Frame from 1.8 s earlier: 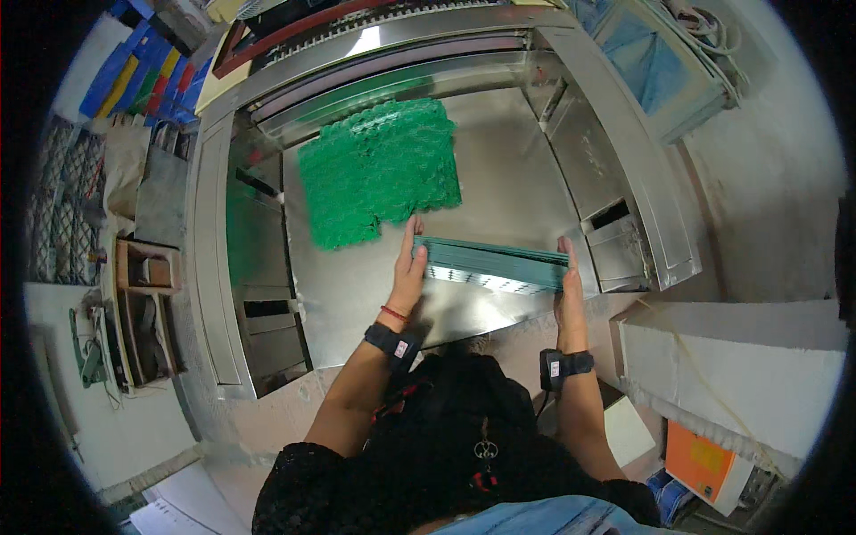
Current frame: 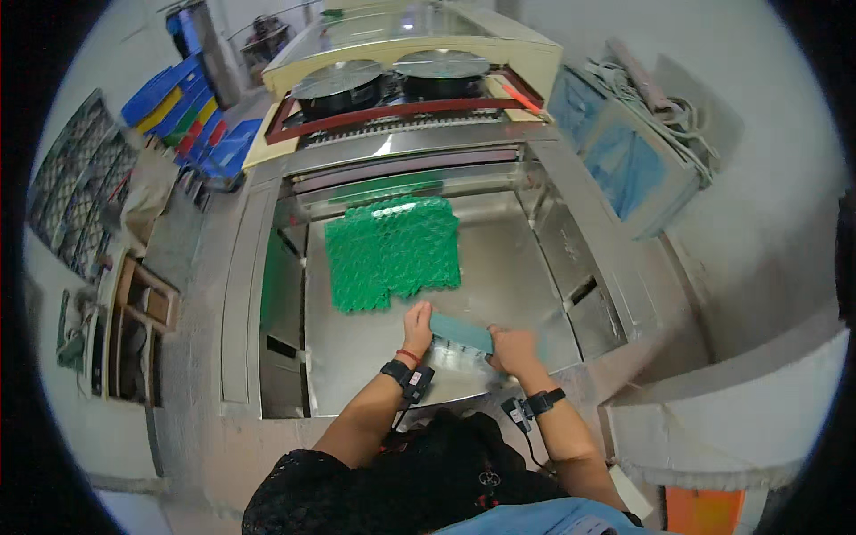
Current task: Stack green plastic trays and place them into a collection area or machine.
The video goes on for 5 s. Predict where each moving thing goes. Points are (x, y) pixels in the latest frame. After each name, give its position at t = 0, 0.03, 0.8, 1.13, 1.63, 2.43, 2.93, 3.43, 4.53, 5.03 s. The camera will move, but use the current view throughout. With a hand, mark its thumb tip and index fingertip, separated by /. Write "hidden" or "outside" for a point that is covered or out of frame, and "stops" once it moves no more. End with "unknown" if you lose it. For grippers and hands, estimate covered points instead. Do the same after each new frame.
stack of green circuit boards: (468, 338) (467, 340) (479, 489) outside outside outside hidden hidden hidden hidden
left hand: (427, 303)/(431, 311) (426, 305)/(430, 314) (523, 455)/(526, 448) (534, 494)/(529, 491) (537, 496)/(524, 494) (519, 476)/(508, 475) (507, 408)/(498, 408) (363, 295)/(358, 292) (374, 276)/(353, 256) (356, 251)/(331, 257)
right hand: (491, 356)/(494, 334) (488, 359)/(491, 337) (467, 507)/(486, 505) outside outside outside outside (529, 423)/(527, 417) (497, 304)/(495, 303) (446, 254)/(454, 256)

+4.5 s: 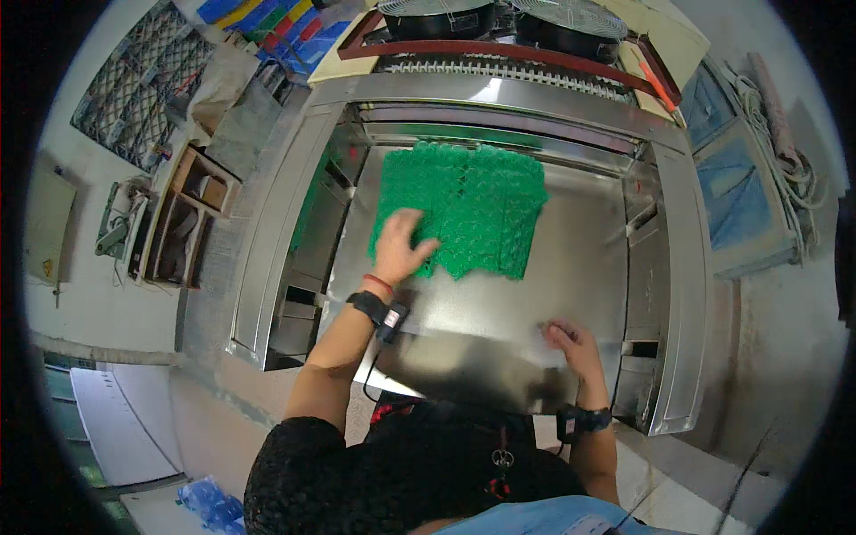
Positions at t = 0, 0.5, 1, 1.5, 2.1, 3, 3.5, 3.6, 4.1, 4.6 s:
stack of green circuit boards: (495, 214) (494, 217) (505, 242) (545, 341) (551, 373) (547, 398) (546, 394) (545, 394) (547, 400) (554, 399)
stack of green circuit boards: (413, 207) (425, 213) (438, 223) (492, 301) (502, 325) (499, 332) (501, 312) (493, 297) (473, 271) (473, 271)
left hand: (433, 248)/(417, 217) (426, 205)/(396, 200) (448, 226)/(418, 208) (477, 318)/(466, 277) (482, 335)/(483, 290) (506, 372)/(522, 321) (494, 349)/(519, 301) (483, 332)/(510, 286) (494, 422)/(512, 374) (496, 428)/(520, 387)
right hand: (552, 328)/(550, 323) (523, 241)/(531, 243) (510, 288)/(521, 281) (541, 396)/(554, 384) (529, 411)/(538, 405) (536, 443)/(544, 431) (532, 441)/(541, 430) (531, 440)/(540, 428) (533, 439)/(540, 425) (531, 435)/(547, 420)

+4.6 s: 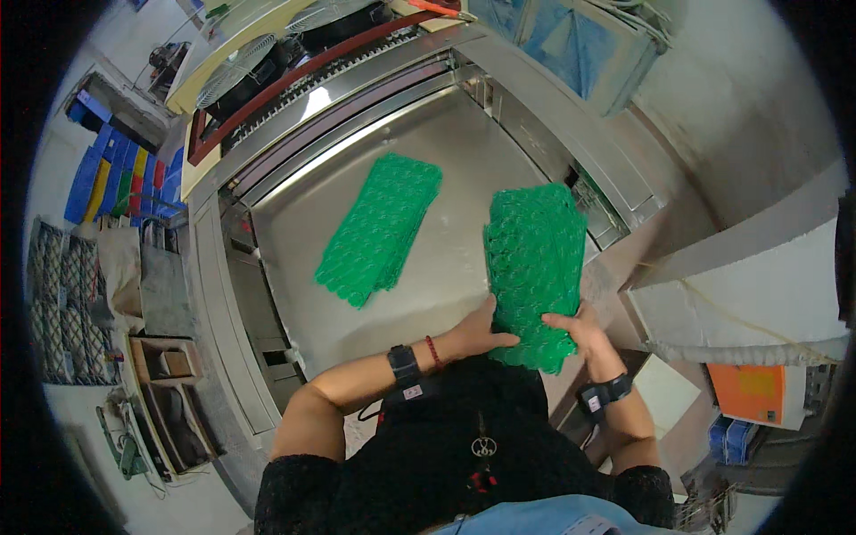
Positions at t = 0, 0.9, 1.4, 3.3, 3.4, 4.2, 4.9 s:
stack of green circuit boards: (535, 274) (531, 264) (540, 276) (466, 242) (470, 246) (584, 481) (619, 524)
left hand: (514, 338)/(505, 293) (491, 240)/(506, 184) (484, 244)/(507, 208) (414, 164)/(431, 178) (411, 165)/(429, 179) (655, 463)/(647, 441) (632, 472)/(629, 454)
right hand: (545, 318)/(550, 299) (556, 301)/(572, 264) (569, 351)/(614, 292) (502, 278)/(510, 271) (500, 284)/(508, 276) (559, 499)/(576, 489) (607, 532)/(604, 528)

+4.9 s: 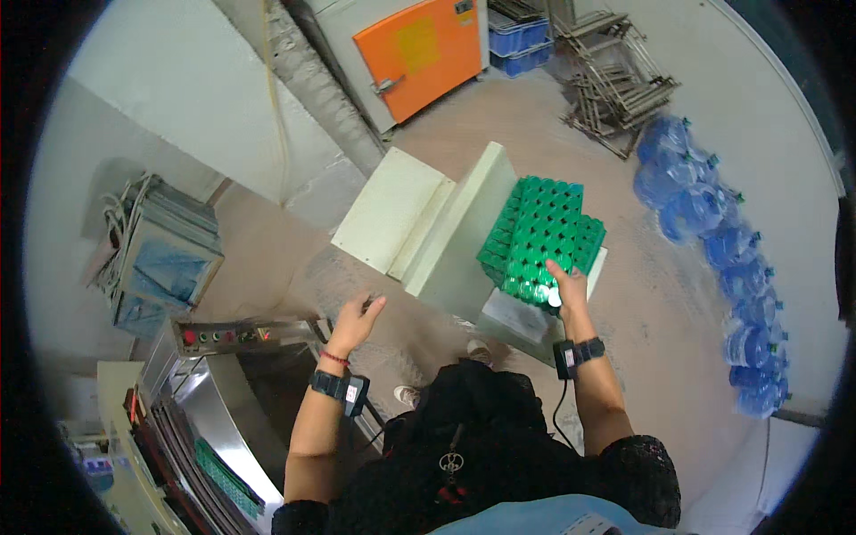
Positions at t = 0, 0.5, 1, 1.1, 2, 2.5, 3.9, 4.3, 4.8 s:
stack of green circuit boards: (543, 241) (506, 219) hidden hidden hidden hidden hidden hidden hidden
stack of green circuit boards: (227, 479) (227, 479) (227, 479) (227, 479) (241, 447) (252, 409) (239, 480) stops
left hand: (384, 300)/(375, 300) (324, 382)/(327, 383) (240, 438)/(234, 439) (233, 461)/(229, 472) (252, 443)/(231, 450) (257, 409)/(240, 409) (244, 517)/(254, 528) (242, 511)/(250, 509) (240, 512)/(239, 506)
right hand: (549, 263)/(553, 259) (506, 232)/(512, 246) (480, 204)/(488, 203) (446, 214)/(453, 214) (313, 413)/(316, 403) (267, 420)/(264, 409) (235, 457)/(224, 466) (209, 453)/(187, 443) (205, 444)/(204, 437)

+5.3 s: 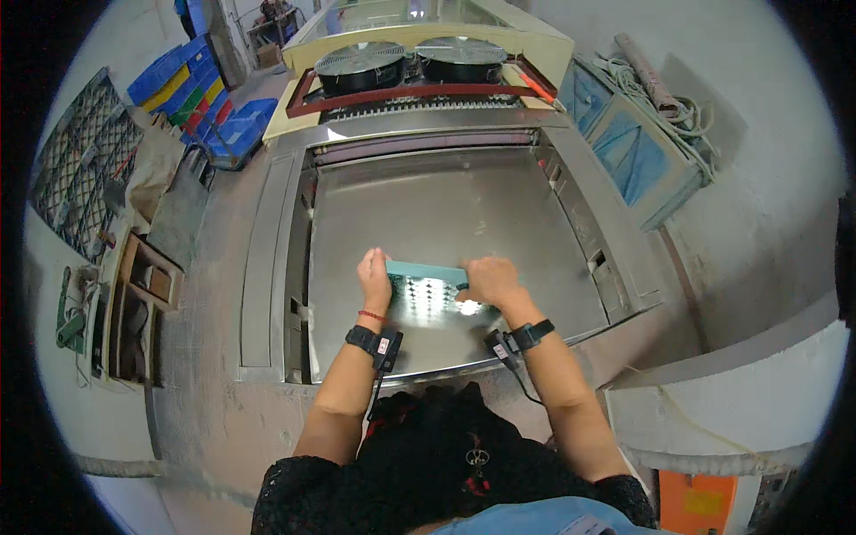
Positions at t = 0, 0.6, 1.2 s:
stack of green circuit boards: (439, 286) (492, 373) outside
left hand: (377, 249)/(386, 264) (480, 310)/(474, 318) (576, 504)/(580, 492)
right hand: (462, 292)/(466, 266) (499, 403)/(512, 392) outside

